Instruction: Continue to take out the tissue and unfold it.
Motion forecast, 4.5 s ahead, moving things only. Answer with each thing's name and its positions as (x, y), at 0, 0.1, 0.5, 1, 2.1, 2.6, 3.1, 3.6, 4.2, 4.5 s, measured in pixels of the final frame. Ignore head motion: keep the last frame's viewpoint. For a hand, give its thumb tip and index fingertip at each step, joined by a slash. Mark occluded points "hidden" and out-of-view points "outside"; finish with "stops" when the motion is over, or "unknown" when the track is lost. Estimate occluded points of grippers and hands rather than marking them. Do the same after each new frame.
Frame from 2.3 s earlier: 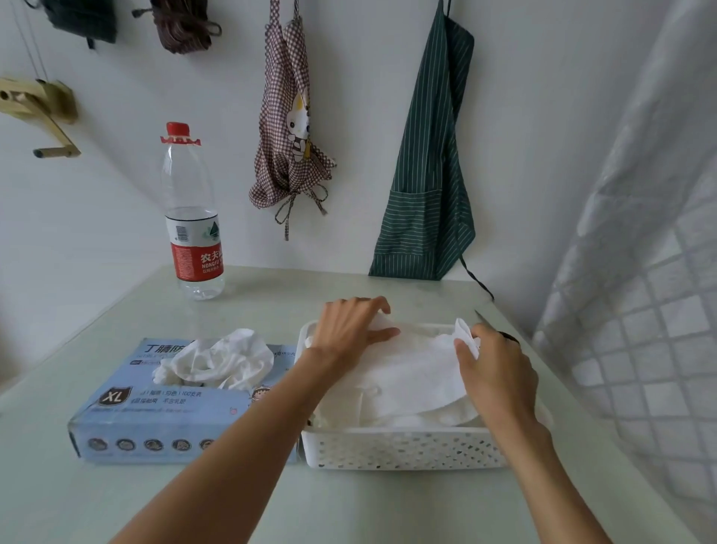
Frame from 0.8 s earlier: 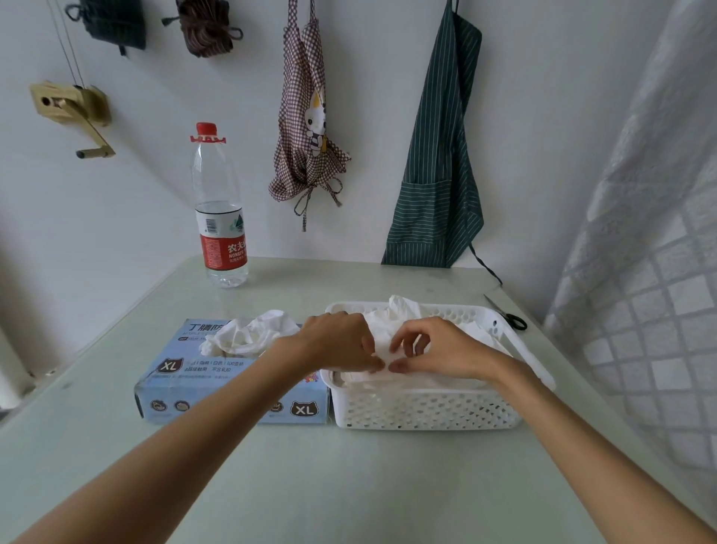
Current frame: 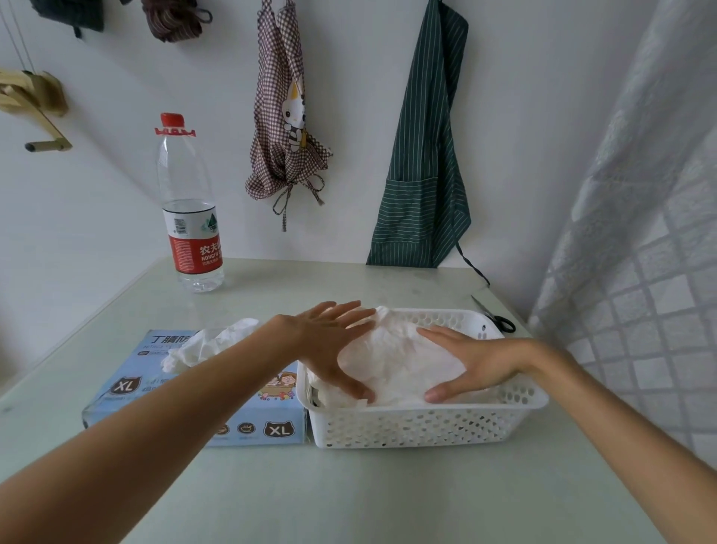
white disposable glove (tissue-like): (398, 361) (402, 364) (397, 366) (381, 363) (257, 367) stops
white disposable glove (tissue-like): (218, 341) (218, 341) (218, 341) (218, 341) (211, 342) (212, 332) (233, 333) (260, 315) (348, 262) (381, 257)
left hand: (368, 396)/(378, 316) (369, 399)/(373, 325) (379, 393)/(365, 332) (329, 356)/(335, 335) (203, 326)/(206, 324) (203, 313)/(202, 306) (231, 329)/(237, 333) (233, 283)/(254, 288) (305, 219)/(310, 246) (325, 223)/(326, 209)
right hand: (429, 397)/(416, 326) (434, 406)/(423, 337) (445, 403)/(418, 338) (353, 375)/(357, 337) (210, 358)/(233, 325) (211, 349)/(229, 307) (259, 318)/(251, 302) (296, 242)/(295, 255) (371, 160)/(372, 171) (421, 141)/(419, 149)

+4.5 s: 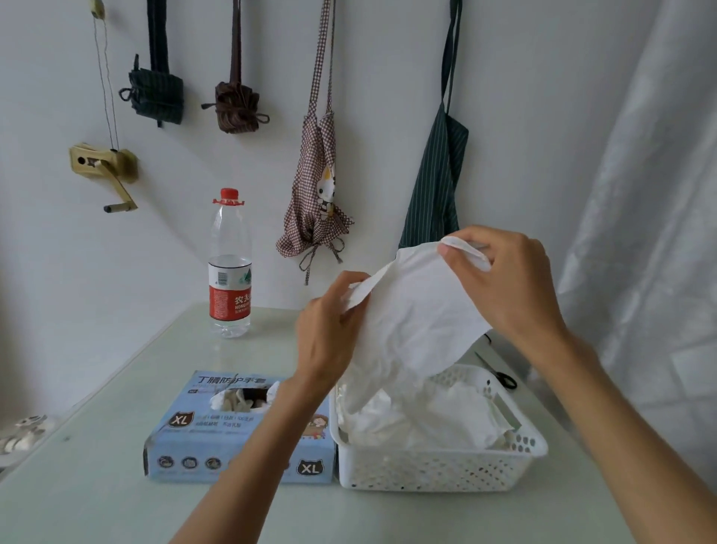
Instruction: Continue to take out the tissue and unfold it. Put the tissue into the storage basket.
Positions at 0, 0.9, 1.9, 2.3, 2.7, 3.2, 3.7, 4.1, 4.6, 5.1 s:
white disposable glove (tissue-like): (412, 320) (418, 406) (418, 410) (402, 409) (429, 414) stops
white disposable glove (tissue-like): hidden (282, 399) (282, 399) (282, 399) (282, 399) (284, 391) (271, 386) (256, 392) (261, 399) (262, 374)
left hand: (366, 290)/(367, 279) (399, 354)/(388, 346) (392, 431)/(380, 369) (357, 392)/(358, 352) (213, 386)/(210, 372) (223, 386)/(225, 357) (268, 386)/(268, 373) (241, 395)/(241, 384) (248, 390)/(255, 379) (233, 357)/(240, 342)
right hand: (444, 240)/(441, 243) (460, 371)/(465, 372) (449, 401)/(446, 370) (448, 410)/(441, 398) (312, 377)/(306, 376) (287, 371)/(287, 368) (266, 366)/(275, 367) (270, 400)/(271, 389) (271, 406)/(276, 352) (278, 338)/(279, 336)

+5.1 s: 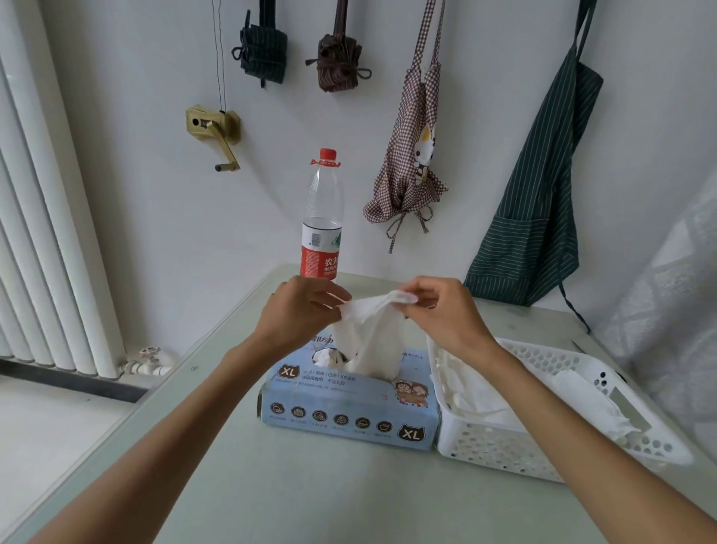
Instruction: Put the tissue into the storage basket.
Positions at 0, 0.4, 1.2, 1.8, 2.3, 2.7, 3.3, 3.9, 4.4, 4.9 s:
white disposable glove (tissue-like): (372, 333) (374, 325) (530, 335) (581, 329) (584, 306) (533, 379) (529, 391) (524, 389) (528, 390) (518, 389)
left hand: (343, 313)/(350, 300) (391, 274)/(393, 265) (531, 272)/(520, 277) (508, 290)/(509, 301) (496, 270)/(501, 263) (494, 325)/(486, 320) (493, 322)/(499, 318) (471, 352)/(491, 328) (482, 378)/(484, 346) (479, 373)/(473, 346)
right hand: (389, 300)/(390, 298) (390, 281)/(393, 276) (541, 268)/(535, 265) (642, 256)/(627, 257) (659, 271)/(654, 274) (588, 352)/(586, 351) (587, 367)/(573, 348) (560, 405)/(552, 384) (556, 397)/(534, 360) (556, 397)/(550, 380)

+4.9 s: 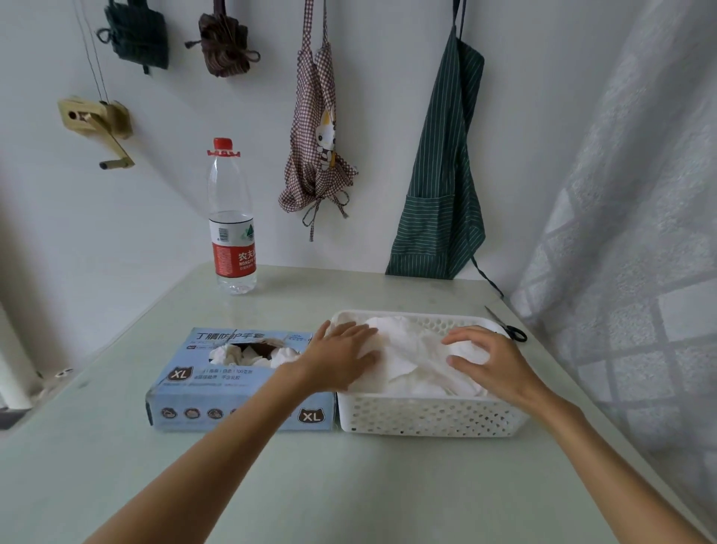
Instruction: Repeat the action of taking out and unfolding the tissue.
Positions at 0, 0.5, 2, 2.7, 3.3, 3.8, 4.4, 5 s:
white disposable glove (tissue-like): (280, 357) (280, 357) (264, 341) (259, 345) (241, 339) (202, 286) (252, 335) (321, 291)
left hand: (377, 348)/(376, 324) (251, 361)/(240, 322) (270, 327)/(264, 329) (265, 314)/(265, 320) (229, 300)/(231, 309) (173, 251)/(187, 255) (258, 304)/(265, 295) (273, 258)/(287, 244)
right hand: (446, 361)/(440, 346) (295, 339)/(288, 332) (271, 338)/(281, 316) (274, 327)/(284, 306) (259, 346)/(266, 328) (262, 359)/(267, 360) (258, 301)/(266, 285) (345, 216)/(335, 222)

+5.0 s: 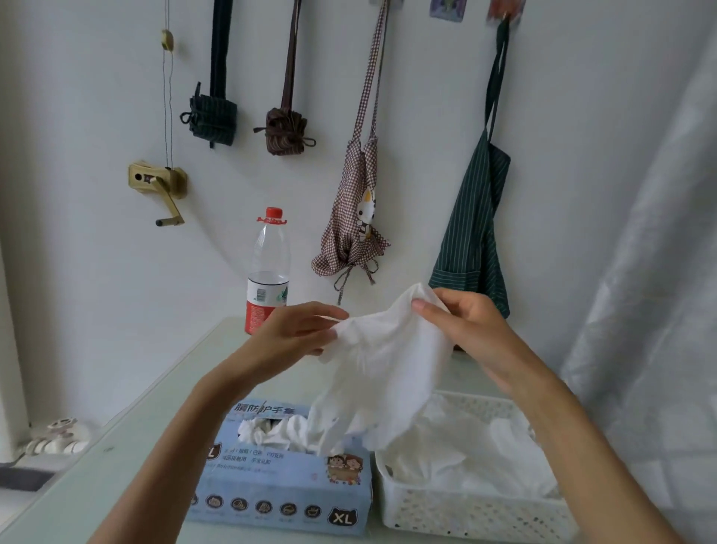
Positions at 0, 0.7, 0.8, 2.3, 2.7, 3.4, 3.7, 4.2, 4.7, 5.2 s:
white disposable glove (tissue-like): (381, 370) (556, 380) (559, 379) (496, 441) (488, 444) (487, 442) (483, 446) (485, 447) (489, 446) (478, 445)
left hand: (335, 333)/(349, 320) (496, 376)/(481, 360) (471, 354)/(467, 357) (460, 382)/(428, 396) (397, 417)/(399, 418) (441, 429)/(442, 396) (446, 443)/(436, 409) (419, 475)/(417, 406) (433, 461)/(427, 392) (429, 465)/(414, 393)
right hand: (412, 301)/(401, 305) (528, 289)/(538, 320) (541, 299)/(554, 330) (520, 407)/(527, 411) (513, 415)/(519, 397) (484, 467)/(484, 421) (487, 480)/(488, 427) (477, 482)/(462, 460) (467, 453)/(449, 403) (466, 474)/(442, 403)

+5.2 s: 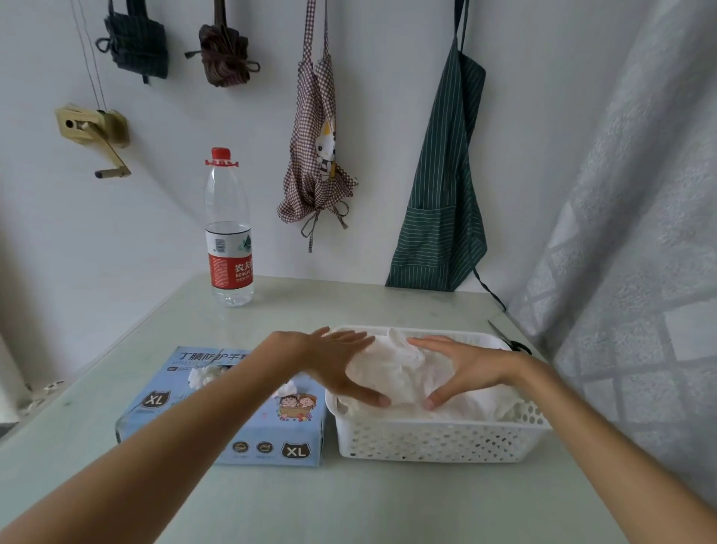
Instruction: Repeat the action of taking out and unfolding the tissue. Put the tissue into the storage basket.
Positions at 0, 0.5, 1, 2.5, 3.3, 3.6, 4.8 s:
white disposable glove (tissue-like): (252, 375) (252, 375) (255, 371) (266, 338) (264, 324) (293, 299) (380, 275)
left hand: (382, 399)/(375, 333) (238, 415)/(235, 344) (250, 412)/(234, 338) (269, 349)/(270, 297) (277, 279)/(276, 289) (295, 271)/(294, 276) (334, 230)/(348, 239)
right hand: (422, 405)/(404, 340) (291, 356)/(287, 347) (281, 333)/(283, 334) (300, 270)/(296, 268) (314, 257)/(310, 254) (346, 233)/(340, 237) (432, 201)/(426, 217)

